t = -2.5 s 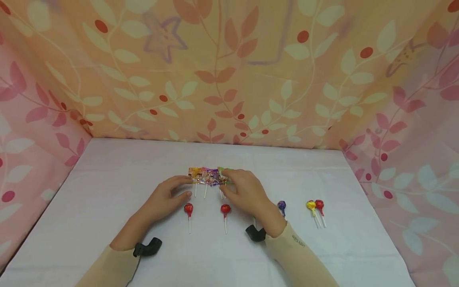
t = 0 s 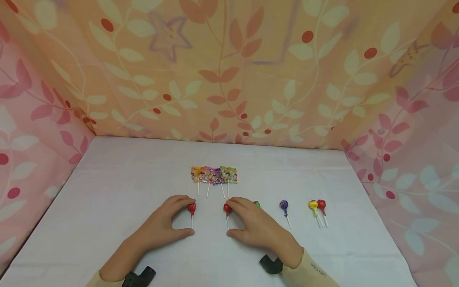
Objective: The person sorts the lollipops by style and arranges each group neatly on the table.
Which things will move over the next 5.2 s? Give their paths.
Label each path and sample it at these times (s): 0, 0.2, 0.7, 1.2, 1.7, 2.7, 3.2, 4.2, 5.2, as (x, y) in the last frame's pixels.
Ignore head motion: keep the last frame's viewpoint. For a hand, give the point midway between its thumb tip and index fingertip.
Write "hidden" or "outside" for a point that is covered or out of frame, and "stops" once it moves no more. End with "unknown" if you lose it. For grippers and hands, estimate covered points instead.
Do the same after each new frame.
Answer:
red round lollipop: (227, 211) (228, 212) (227, 212) (226, 211) (221, 209) (205, 209) (203, 209) hidden (203, 209)
right hand: (225, 218) (225, 219) (225, 219) (225, 218) (219, 217) (202, 215) (200, 216) unknown

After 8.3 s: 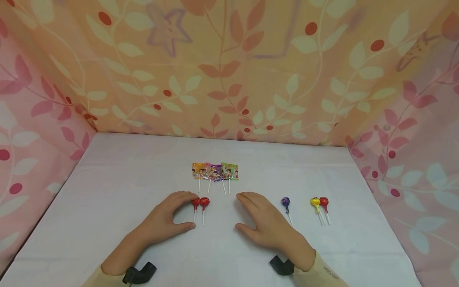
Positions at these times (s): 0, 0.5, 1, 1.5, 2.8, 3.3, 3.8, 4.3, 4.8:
green round lollipop: (257, 206) (257, 206) (257, 206) (257, 206) (257, 208) (257, 208) (255, 208) (250, 208) (248, 206)
right hand: (235, 212) (240, 210) (248, 210) (255, 212) (256, 214) (255, 214) (254, 213) (249, 213) (245, 212)

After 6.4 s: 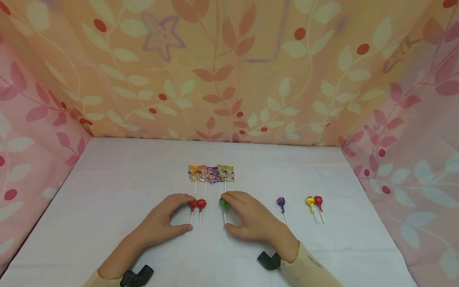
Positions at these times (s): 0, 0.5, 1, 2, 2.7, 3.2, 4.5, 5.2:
green round lollipop: (224, 206) (218, 207) (212, 208) stops
right hand: (223, 212) (216, 213) (210, 213) (208, 214) (208, 214) (209, 214) (216, 216) (226, 217)

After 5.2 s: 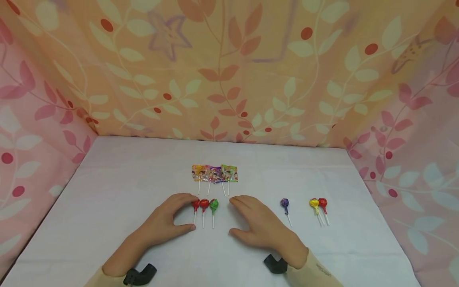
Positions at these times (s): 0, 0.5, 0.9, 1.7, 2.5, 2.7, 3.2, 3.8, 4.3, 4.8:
right hand: (229, 217) (239, 216) (246, 214) (266, 211) (280, 211) (283, 211) (286, 213) (287, 213) (284, 211) (277, 210)

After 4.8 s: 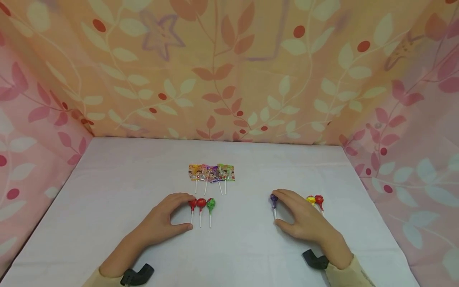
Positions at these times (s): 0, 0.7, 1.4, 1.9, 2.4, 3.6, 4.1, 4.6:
purple round lollipop: (274, 202) (267, 199) (255, 197) (246, 196) (236, 198) (220, 204) stops
right hand: (274, 208) (267, 207) (256, 205) (246, 204) (236, 206) (220, 211) stops

